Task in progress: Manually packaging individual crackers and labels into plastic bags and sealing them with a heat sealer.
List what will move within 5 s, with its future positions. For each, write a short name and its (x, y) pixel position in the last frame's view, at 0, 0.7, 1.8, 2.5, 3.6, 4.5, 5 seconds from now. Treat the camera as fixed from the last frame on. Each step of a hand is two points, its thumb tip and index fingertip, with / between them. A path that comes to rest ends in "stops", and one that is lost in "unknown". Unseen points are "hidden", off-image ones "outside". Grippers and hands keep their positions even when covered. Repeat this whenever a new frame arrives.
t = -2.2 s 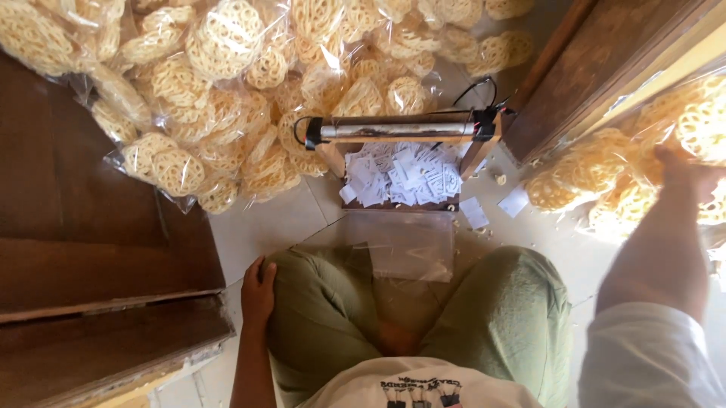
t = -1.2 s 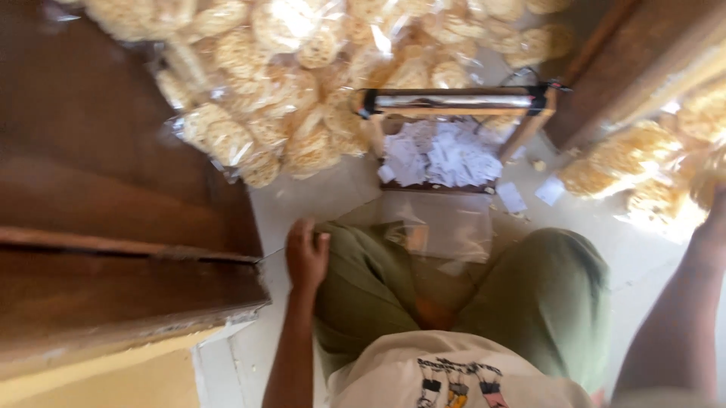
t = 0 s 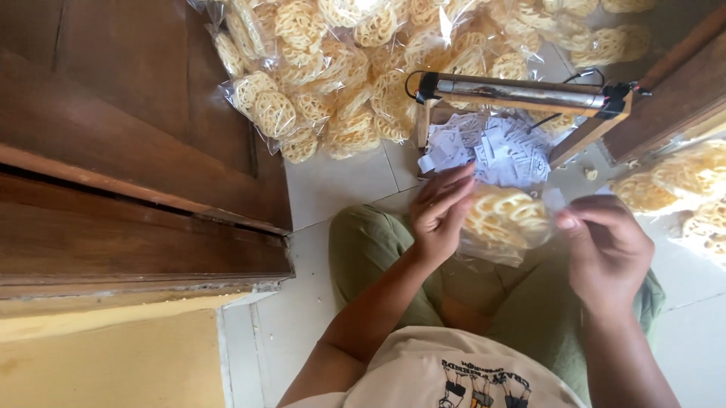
clear bag of crackers: (506, 218) (523, 209) (501, 170) (528, 169) (515, 185) (523, 161) (520, 165)
left hand: (474, 197)/(476, 184) (494, 178)/(486, 167) (470, 129)/(471, 126) (489, 157)/(487, 153) (480, 135)/(480, 135) (482, 114)/(482, 117) (482, 115)/(482, 118)
right hand: (560, 220)/(571, 214) (599, 195)/(599, 192) (604, 157)/(598, 155) (608, 153)/(610, 158) (580, 147)/(577, 145) (593, 119)/(591, 121) (591, 126)/(590, 130)

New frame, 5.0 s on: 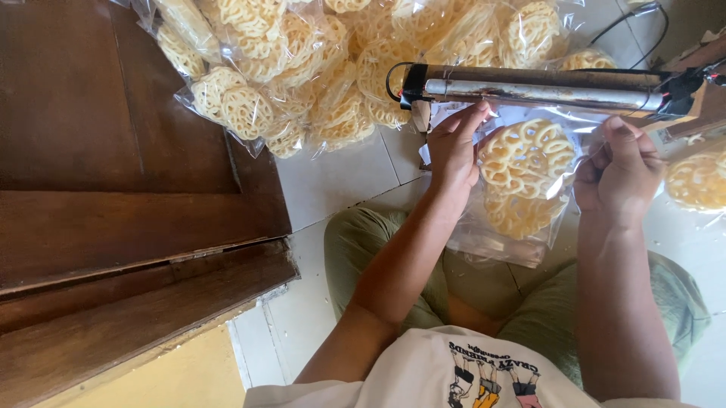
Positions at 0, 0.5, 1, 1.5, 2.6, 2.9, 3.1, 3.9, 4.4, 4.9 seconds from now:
clear bag of crackers: (526, 170) (528, 202) (524, 244) hidden hidden hidden hidden hidden hidden hidden
clear bag of crackers: hidden outside outside outside (531, 247) (511, 255) (517, 230) (525, 199) (518, 183) (528, 150)
left hand: (480, 108)/(481, 109) (501, 186)/(502, 184) (496, 234)/(499, 204) (403, 202)/(389, 153) (510, 193)/(518, 159) (496, 193)/(501, 164) (499, 194)/(498, 184) (487, 181)/(493, 174) (481, 131)/(482, 128) (483, 98)/(483, 98)
right hand: (623, 121)/(621, 127) (577, 189)/(586, 185) (554, 285)/(555, 233) outside (594, 221)/(590, 200) (572, 223)/(583, 213) (567, 222)/(583, 222) (594, 189)/(599, 180) (614, 146)/(611, 148) (625, 106)/(622, 109)

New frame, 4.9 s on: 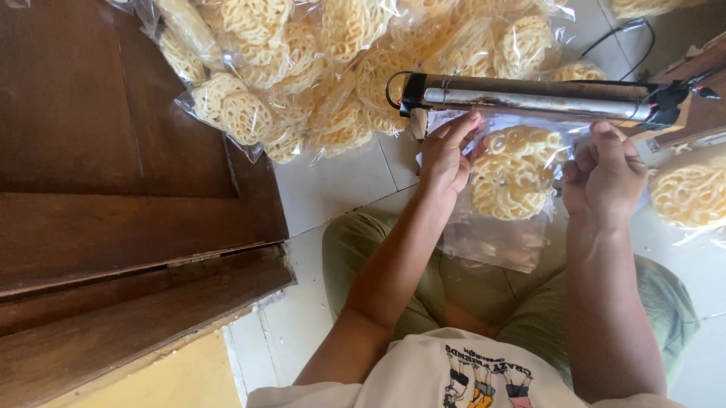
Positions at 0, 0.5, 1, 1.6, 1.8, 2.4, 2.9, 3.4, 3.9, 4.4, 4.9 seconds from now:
clear bag of crackers: (515, 170) (515, 165) (531, 199) hidden hidden hidden hidden hidden hidden hidden hidden
clear bag of crackers: (690, 194) (690, 194) (690, 194) (690, 194) (690, 194) (692, 184) (647, 232) (424, 233) (457, 243) (462, 249) (488, 276)
white paper label: hidden hidden hidden hidden hidden hidden hidden hidden (572, 148) (539, 243) (528, 254)
left hand: (471, 116)/(472, 117) (471, 113)/(471, 112) (507, 204)/(505, 200) (398, 165)/(362, 114) (509, 253)/(506, 235) (491, 230)/(481, 202) (544, 277)/(541, 201) (423, 266)/(411, 218) (452, 269)/(458, 205) (448, 233)/(447, 228) (496, 297)/(470, 217)
right hand: (607, 127)/(605, 130) (605, 121)/(605, 126) (543, 199)/(558, 196) (700, 273)/(696, 265) (692, 279)/(687, 271) (691, 186)/(707, 209) (636, 253)/(658, 230) (472, 136)/(493, 113) (595, 168)/(595, 157) (584, 239)/(574, 219) (535, 233)/(535, 219)

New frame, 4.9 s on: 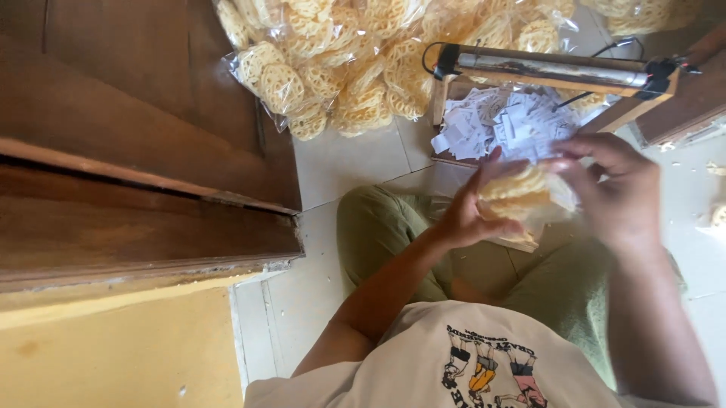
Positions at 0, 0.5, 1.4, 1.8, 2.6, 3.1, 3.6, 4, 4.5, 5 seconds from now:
clear bag of crackers: (522, 193) (535, 182) (537, 170) (539, 148) (547, 133) (582, 123) (596, 169) (589, 191) hidden hidden
left hand: (520, 230)/(504, 151) (490, 177)/(486, 172) (503, 150)/(499, 148) (502, 104)/(499, 103) (507, 88)/(505, 88) (551, 132)/(552, 128) (511, 140)/(514, 141) (528, 166)/(556, 153) (404, 157)/(402, 139) (502, 182)/(493, 160)
right hand: (563, 161)/(565, 147) (593, 160)/(592, 164) (608, 155)/(610, 157) (623, 111)/(617, 117) (631, 95)/(626, 101) (590, 134)/(597, 119) (558, 206)/(618, 141) (542, 234)/(590, 172) outside outside

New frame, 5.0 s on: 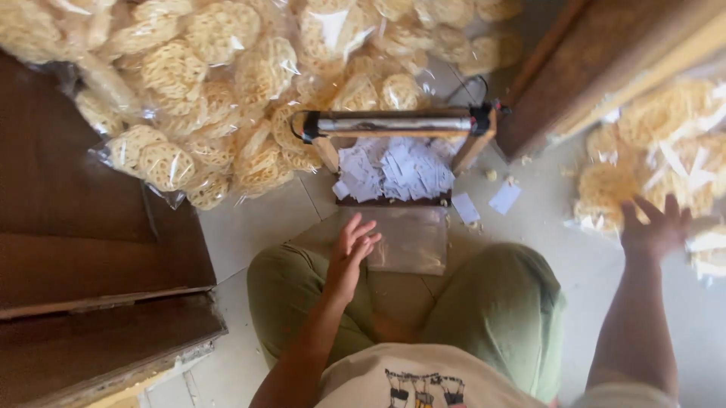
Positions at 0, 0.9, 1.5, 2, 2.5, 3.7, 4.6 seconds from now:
clear bag of crackers: (681, 187) (614, 257) (379, 266) (380, 261) (381, 239) (398, 188) (360, 224)
left hand: (365, 241)/(360, 218) (403, 275)/(404, 231) (343, 242)/(341, 216) (351, 229)/(354, 212) (348, 222)/(345, 205) (356, 145)/(357, 145) (345, 216)/(336, 213)
right hand: (624, 203)/(638, 199) (622, 263)/(617, 261) (425, 232)/(428, 233) (449, 219)/(456, 228) (442, 221)/(432, 207) (448, 142)/(447, 145) (460, 200)/(451, 191)

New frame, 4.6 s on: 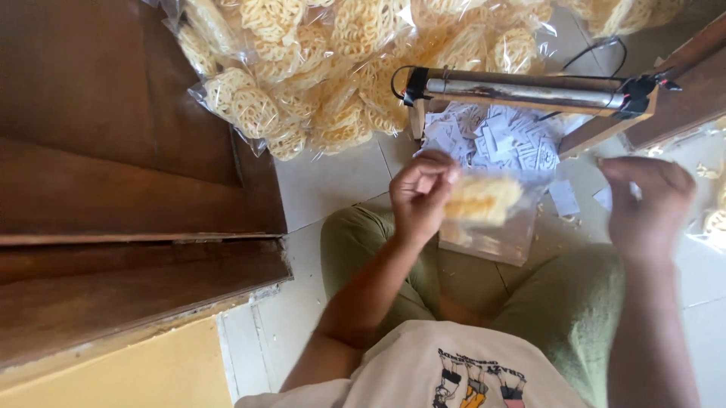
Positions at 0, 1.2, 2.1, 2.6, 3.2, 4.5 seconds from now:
clear bag of crackers: (717, 224) outside (478, 235) (496, 216) (502, 182) (505, 163)
left hand: (464, 187)/(458, 181) (457, 211)/(450, 179) (445, 226)/(439, 219) (460, 205)/(464, 186) (464, 123)/(464, 125) (467, 104)/(467, 106)
right hand: (600, 186)/(593, 173) outside (535, 232)/(541, 234) (558, 206)/(556, 187) (574, 137)/(568, 136) (584, 115)/(581, 119)

